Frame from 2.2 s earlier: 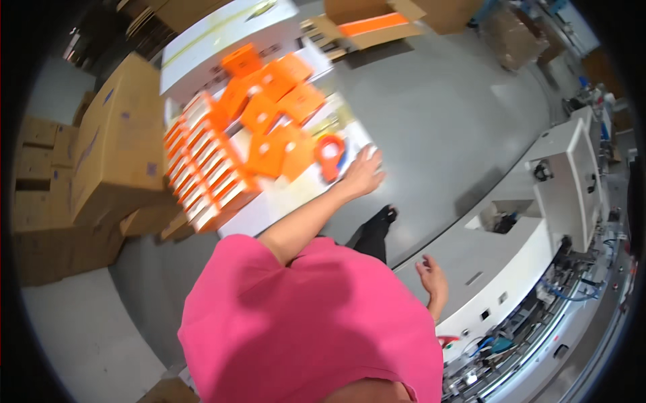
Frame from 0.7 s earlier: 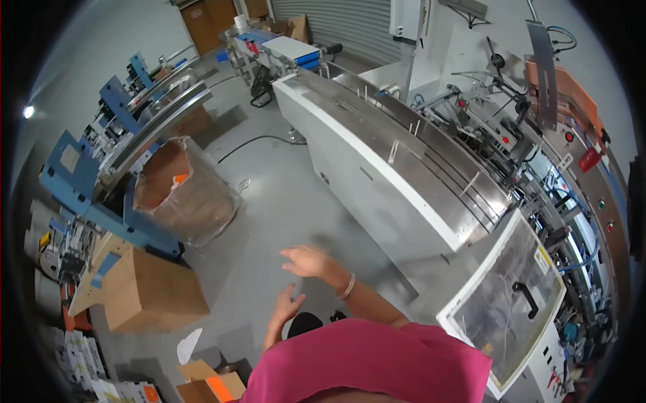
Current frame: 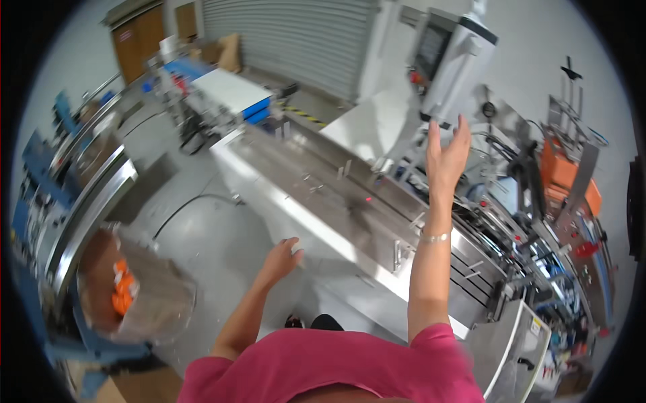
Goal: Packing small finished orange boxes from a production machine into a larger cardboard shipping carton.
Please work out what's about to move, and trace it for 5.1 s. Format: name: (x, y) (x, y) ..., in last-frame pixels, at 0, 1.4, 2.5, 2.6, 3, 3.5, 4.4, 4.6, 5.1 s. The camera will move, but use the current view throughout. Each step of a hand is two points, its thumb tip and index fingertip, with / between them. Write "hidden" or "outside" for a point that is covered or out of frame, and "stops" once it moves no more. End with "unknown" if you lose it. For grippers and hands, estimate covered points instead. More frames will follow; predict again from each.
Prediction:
red emergency stop knob: (415, 78) (415, 78) (415, 78) (415, 78) (427, 80) (430, 83) (434, 91) stops
left hand: (300, 252)/(295, 239) (388, 133)/(391, 135) (389, 125)/(391, 130) (395, 120)/(397, 126) (405, 100)/(409, 105) (412, 95)/(412, 97) (394, 107)/(395, 109) (391, 120)/(391, 123) (381, 73)/(384, 80)
right hand: (436, 126)/(462, 118) (507, 123)/(518, 117) (423, 111)/(439, 110) (427, 103)/(447, 104) (426, 96)/(442, 99) (426, 93)/(440, 99) (432, 103)/(446, 109) (442, 115)/(459, 113) (447, 118)/(457, 109)

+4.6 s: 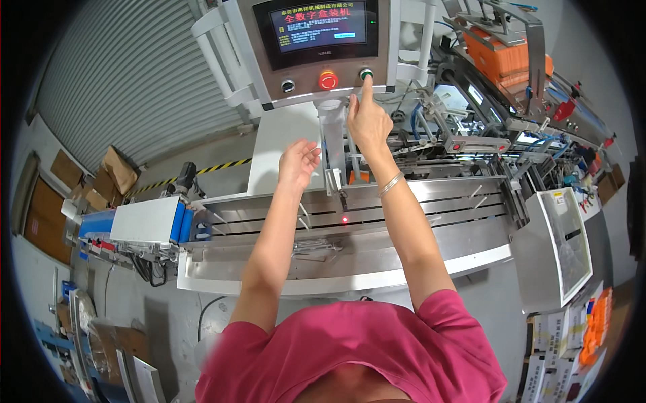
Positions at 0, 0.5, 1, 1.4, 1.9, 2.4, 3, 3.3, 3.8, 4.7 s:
left hand: (303, 140)/(305, 141) (254, 99)/(261, 101) (249, 92)/(261, 94) (253, 97)/(262, 101) (262, 194)/(268, 189) (342, 226)/(346, 220) (499, 330)/(499, 319) (529, 359)/(532, 350) (569, 352)/(571, 346) (593, 299)/(591, 299)
right hand: (354, 97)/(370, 80) (361, 94)/(364, 77) (355, 91)/(367, 76) (350, 119)/(360, 104) (388, 229)/(391, 222) (425, 311)/(428, 308) (478, 374)/(479, 371) (510, 380)/(510, 378) (546, 377)/(544, 379) (591, 327)/(590, 327)

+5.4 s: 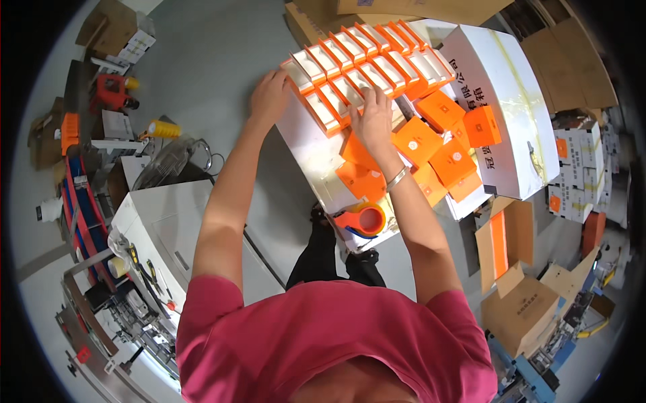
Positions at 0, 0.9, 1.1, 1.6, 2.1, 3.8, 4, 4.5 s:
bunch of four small orange boxes: (341, 99) (343, 100) (343, 99) (336, 106) (337, 108) (334, 115) (334, 115) (334, 124)
left hand: (285, 82)/(287, 71) (303, 68)/(315, 62) (301, 71)/(309, 66) (300, 78)/(308, 74) (275, 132)/(289, 141) (297, 126)/(301, 116) (297, 125)/(301, 121) (319, 131)/(317, 127)
right hand: (353, 106)/(366, 91) (336, 113)/(353, 97) (334, 113)/(348, 98) (336, 116)/(340, 107) (344, 109)/(348, 102) (342, 113)/(345, 105) (345, 113)/(347, 103) (331, 124)/(338, 112)

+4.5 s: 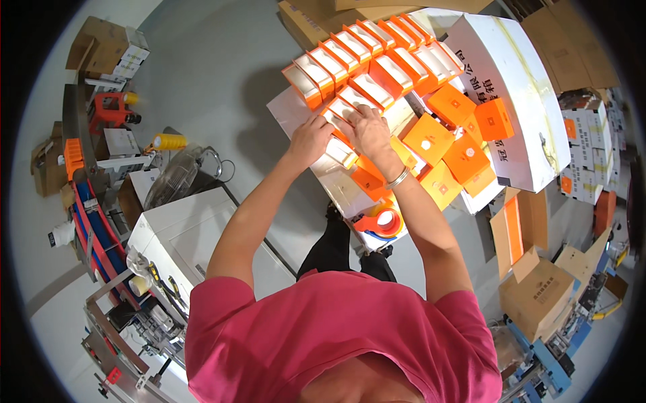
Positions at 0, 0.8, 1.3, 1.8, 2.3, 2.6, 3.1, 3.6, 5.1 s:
bunch of three small orange boxes: (316, 76) (320, 76) (319, 79) (309, 81) (293, 94) (353, 146) (515, 264) (519, 258) (471, 393)
bunch of four small orange boxes: (346, 127) (344, 123) (345, 124) (342, 130) (365, 176) (452, 251) (493, 328) (478, 314) outside
left hand: (332, 136)/(329, 132) (307, 68)/(315, 62) (305, 73)/(308, 73) (293, 76)/(296, 76) (270, 97)/(277, 89) (328, 153)/(333, 140) (518, 267)/(522, 268) (531, 254)/(531, 257) (481, 394)/(480, 396)
right hand: (344, 128)/(350, 115) (342, 134)/(345, 118) (343, 135)/(349, 126) (343, 134)/(346, 131) (369, 191)/(371, 186) (448, 261)/(451, 259) (489, 331)/(489, 330) (473, 313)/(473, 315) outside

